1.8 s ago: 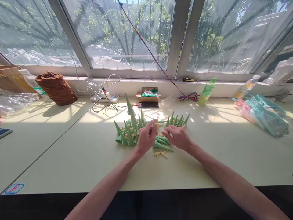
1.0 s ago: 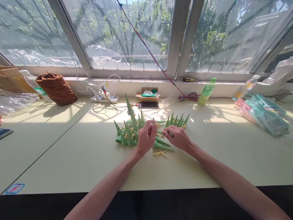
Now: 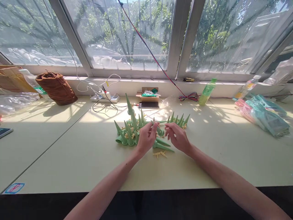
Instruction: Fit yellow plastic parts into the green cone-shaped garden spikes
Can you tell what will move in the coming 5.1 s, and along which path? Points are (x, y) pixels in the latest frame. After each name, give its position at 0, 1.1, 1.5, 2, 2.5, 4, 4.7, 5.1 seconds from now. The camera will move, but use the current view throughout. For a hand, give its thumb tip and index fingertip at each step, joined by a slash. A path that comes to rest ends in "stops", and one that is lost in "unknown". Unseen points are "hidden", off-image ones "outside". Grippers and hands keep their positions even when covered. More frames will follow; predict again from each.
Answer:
left hand: (157, 124)/(160, 128) (152, 123)/(156, 122) (153, 123)/(156, 123) (153, 123)/(156, 123) (153, 123)/(157, 122) (154, 123)/(157, 126) (156, 123)/(157, 131) (158, 123)/(158, 132)
right hand: (168, 130)/(164, 127) (163, 133)/(160, 132) (163, 135)/(157, 133) (163, 137)/(158, 137) (162, 138)/(157, 137) (163, 132)/(160, 134) (167, 133)/(163, 132) (166, 134)/(163, 133)

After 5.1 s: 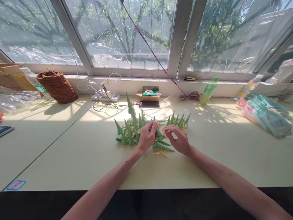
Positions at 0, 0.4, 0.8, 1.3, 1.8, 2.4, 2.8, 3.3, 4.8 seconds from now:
green cone-shaped spike: (158, 132) (158, 131) (158, 131) (158, 132) (159, 134) (159, 134) (160, 133) (164, 125) (162, 124)
left hand: (158, 122)/(158, 131) (158, 122)/(159, 131) (156, 121)/(158, 129) (157, 123)/(156, 132) (159, 127)/(153, 135) (160, 127)/(155, 134) (161, 128)/(157, 134) (164, 131)/(166, 128) (162, 129)/(165, 124)
right hand: (166, 133)/(164, 132) (166, 132)/(165, 131) (167, 132)/(166, 131) (166, 131)/(165, 131) (165, 132)/(166, 136) (164, 133)/(166, 136) (164, 132)/(166, 136) (168, 128)/(169, 132) (166, 128)/(167, 136)

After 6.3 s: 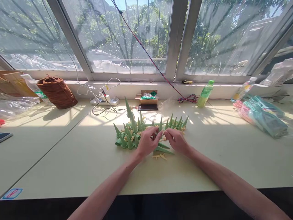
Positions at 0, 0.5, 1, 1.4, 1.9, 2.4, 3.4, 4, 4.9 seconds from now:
left hand: (162, 132)/(162, 133) (163, 134)/(166, 129) (162, 133)/(164, 127) (165, 138)/(165, 122) (165, 136)/(163, 122) (164, 136)/(165, 124) stops
right hand: (165, 132)/(168, 139) (166, 130)/(168, 139) (166, 127)/(167, 139) (165, 129)/(162, 137) (164, 130)/(159, 137) (163, 133)/(159, 140) (162, 136)/(163, 143) (162, 134)/(164, 143) (161, 134)/(161, 142)

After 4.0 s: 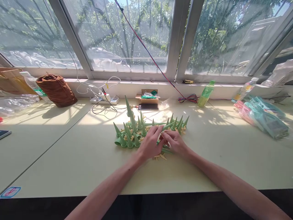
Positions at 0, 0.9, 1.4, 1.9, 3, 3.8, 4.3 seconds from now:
left hand: (163, 138)/(166, 127) (163, 136)/(166, 125) (162, 137)/(167, 126) (164, 137)/(167, 126) (162, 131)/(164, 130) (164, 134)/(167, 127) (162, 133)/(165, 129)
right hand: (163, 133)/(164, 143) (161, 134)/(161, 141) (162, 134)/(165, 143) (163, 132)/(163, 141) (167, 129)/(168, 138) (167, 130)/(173, 137) (167, 127)/(172, 138)

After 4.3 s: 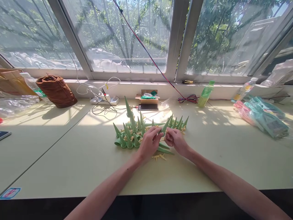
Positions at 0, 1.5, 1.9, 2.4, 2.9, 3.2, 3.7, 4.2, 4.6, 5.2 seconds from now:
left hand: (162, 134)/(165, 130) (164, 131)/(166, 135) (164, 134)/(165, 129) (163, 135)/(167, 130) (165, 136)/(164, 134) (165, 135)/(162, 137) (165, 132)/(163, 136) (166, 138)/(164, 131) (164, 136)/(166, 128) (164, 136)/(167, 126)

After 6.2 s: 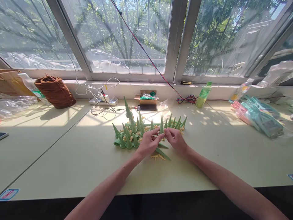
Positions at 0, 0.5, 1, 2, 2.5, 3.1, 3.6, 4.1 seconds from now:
right hand: (165, 129)/(169, 139) (166, 132)/(170, 139) (166, 131)/(170, 138) (166, 128)/(171, 138) (166, 132)/(170, 140) (165, 128)/(170, 138) (165, 130)/(170, 139) (162, 135)/(169, 139)

